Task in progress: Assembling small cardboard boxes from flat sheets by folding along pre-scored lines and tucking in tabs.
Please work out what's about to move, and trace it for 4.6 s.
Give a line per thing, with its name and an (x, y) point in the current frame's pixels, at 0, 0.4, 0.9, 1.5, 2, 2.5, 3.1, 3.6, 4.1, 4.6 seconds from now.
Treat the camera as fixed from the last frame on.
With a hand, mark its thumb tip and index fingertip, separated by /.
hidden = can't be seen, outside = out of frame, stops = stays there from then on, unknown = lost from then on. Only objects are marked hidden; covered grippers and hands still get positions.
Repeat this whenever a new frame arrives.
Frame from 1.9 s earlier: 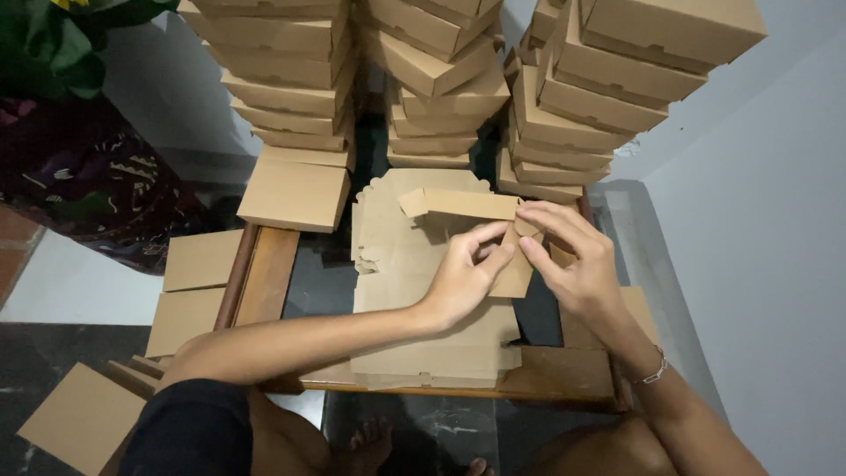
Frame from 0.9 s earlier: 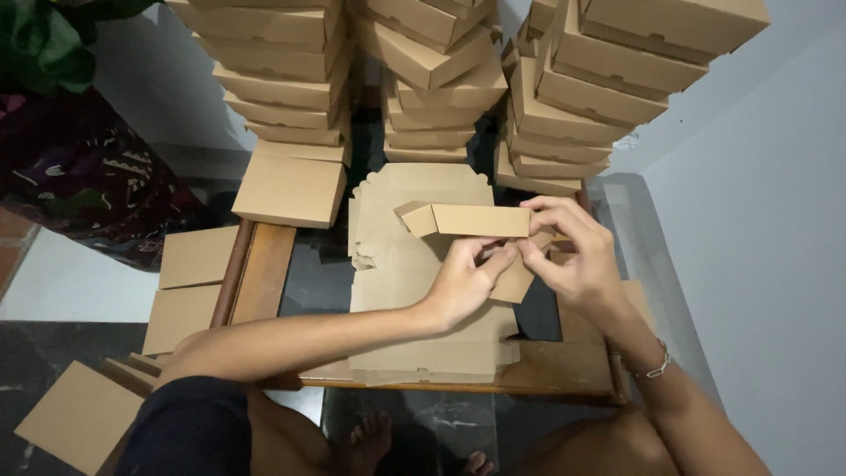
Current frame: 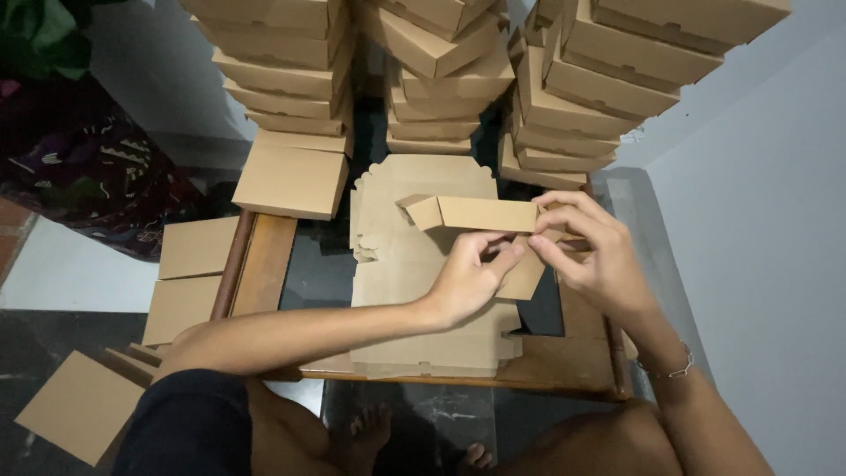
left hand: (522, 241)/(538, 238) (515, 244)/(530, 230) (513, 241)/(522, 227) (510, 230)/(519, 209) (517, 228)/(520, 204) (515, 229)/(521, 222) (516, 238)/(524, 227) (510, 230)/(512, 215) (516, 234)/(525, 228) (521, 235)/(532, 229)
right hand: (531, 237)/(532, 231) (530, 232)/(530, 219) (534, 223)/(527, 214) (534, 223)/(533, 210) (534, 219)/(535, 205) (531, 222)/(529, 211) (548, 215)/(540, 213) (525, 225)/(532, 195) (533, 224)/(529, 203) (539, 221)/(530, 198)

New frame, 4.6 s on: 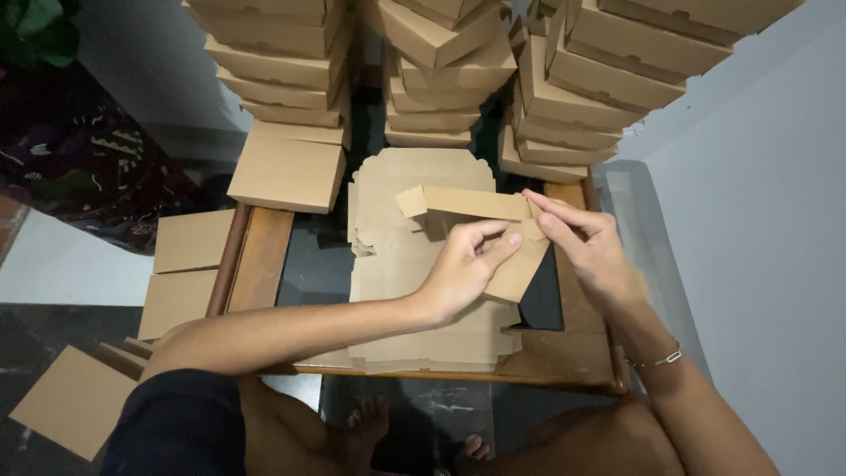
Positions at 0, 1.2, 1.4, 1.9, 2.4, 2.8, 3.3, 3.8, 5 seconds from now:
partly folded brown cardboard box: (486, 235) (483, 222) (479, 222) (477, 223) (481, 237) (469, 220) (450, 208) (460, 206) (464, 202)
left hand: (522, 230)/(533, 224) (521, 223)/(527, 212) (522, 221)/(529, 211) (523, 220)/(528, 212) (535, 234)/(528, 228) (516, 291)/(507, 280) (473, 276)/(471, 266) (542, 264)/(503, 252) (497, 210)/(503, 217)
right hand: (540, 216)/(532, 193) (525, 224)/(523, 204) (530, 216)/(520, 206) (523, 216)/(519, 200) (533, 203)/(523, 263) (569, 217)/(518, 194) (480, 293)/(504, 200) (516, 233)/(532, 211) (527, 230)/(532, 217)

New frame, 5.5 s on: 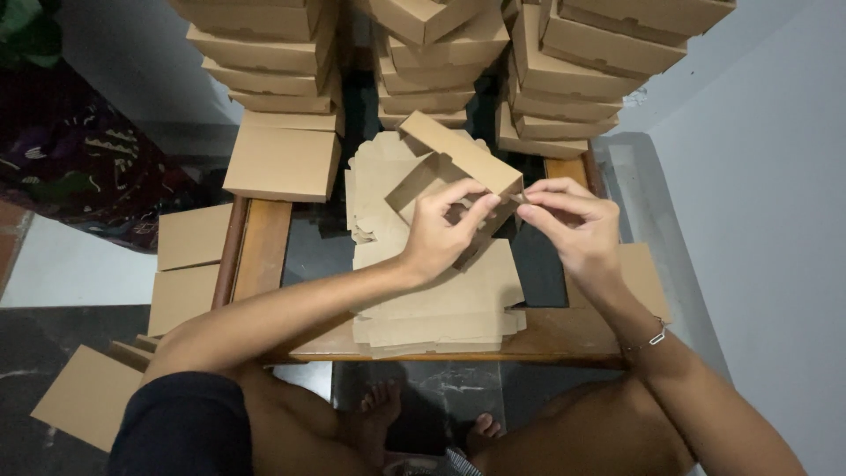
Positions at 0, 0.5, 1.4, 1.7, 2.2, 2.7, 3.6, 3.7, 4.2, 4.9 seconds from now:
partly folded brown cardboard box: (455, 188) (451, 190) (453, 189) (453, 192) (455, 203) (454, 208) (451, 228) (450, 230) (450, 226) (453, 221)
left hand: (495, 196)/(498, 201) (496, 202)/(501, 202) (494, 206)/(503, 205) (500, 207)/(506, 202) (500, 209)/(501, 196) (502, 211)/(505, 192) (516, 220)/(510, 202) (520, 219)/(512, 203) (511, 212)/(506, 198) (517, 207)/(517, 187)

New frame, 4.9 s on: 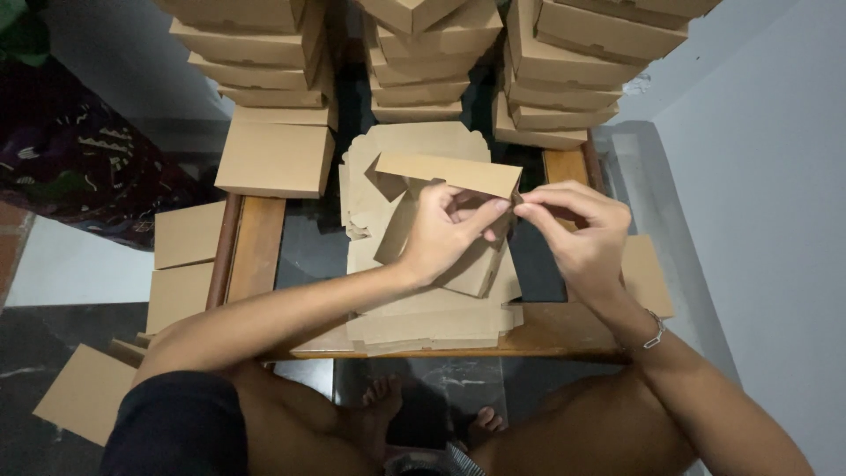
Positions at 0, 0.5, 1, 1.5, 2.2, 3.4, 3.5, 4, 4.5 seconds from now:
partly folded brown cardboard box: (444, 217) (447, 214) (449, 219) (476, 232) (516, 270) (475, 129) (470, 135) (415, 177) (411, 179)
left hand: (510, 201)/(510, 181) (506, 208)/(506, 185) (513, 210)/(509, 202) (542, 224)/(541, 193) (484, 148)/(490, 143) (366, 132)/(346, 70) (367, 152)/(340, 92) (394, 218)/(328, 167) (466, 241)/(463, 226)
right hand: (517, 204)/(522, 196) (504, 211)/(516, 199) (507, 215)/(531, 182) (521, 185)/(535, 160) (537, 173)/(524, 174) (540, 272)/(536, 251) (492, 276)/(492, 234) (462, 238)/(464, 213) (494, 213)/(498, 158)

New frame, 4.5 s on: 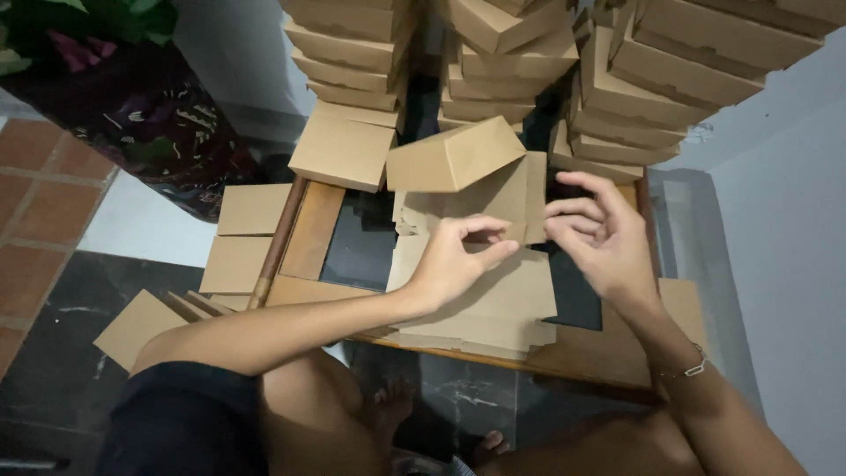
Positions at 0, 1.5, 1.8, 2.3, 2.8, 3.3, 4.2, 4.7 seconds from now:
partly folded brown cardboard box: (476, 182) (501, 206) (502, 205) (502, 212) (505, 201) (486, 225) (488, 216) (489, 215)
left hand: (518, 247)/(517, 233) (546, 252)/(545, 245) (547, 250)/(545, 245) (557, 251)/(554, 247) (551, 246)/(551, 239) stops
right hand: (549, 226)/(561, 176) (586, 233)/(576, 233) (580, 232)/(569, 232) (587, 229)/(578, 238) (581, 226)/(570, 242) (579, 226)/(572, 227) (573, 236)/(569, 233) (574, 233)/(572, 233)

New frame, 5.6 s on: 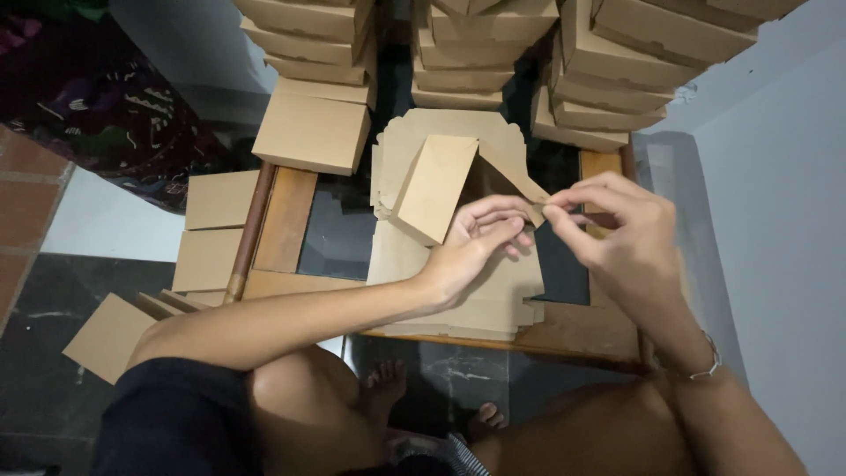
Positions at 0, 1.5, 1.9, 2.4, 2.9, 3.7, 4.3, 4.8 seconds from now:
partly folded brown cardboard box: (463, 192) (446, 202) (447, 201) (446, 214) (473, 216) (470, 220) (461, 218) (480, 187)
left hand: (526, 223)/(537, 211) (526, 219)/(530, 215) (521, 221)/(526, 210) (510, 211)/(531, 190) (547, 303)/(564, 214) (485, 275)/(501, 179) (440, 258)/(447, 147) (397, 217)/(412, 104)
right hand: (548, 210)/(547, 205) (530, 213)/(529, 213) (521, 219)/(524, 217) (530, 199)/(539, 174) (533, 195)/(517, 183) (512, 195)/(509, 199) (514, 188)/(505, 186) (566, 254)/(595, 118)

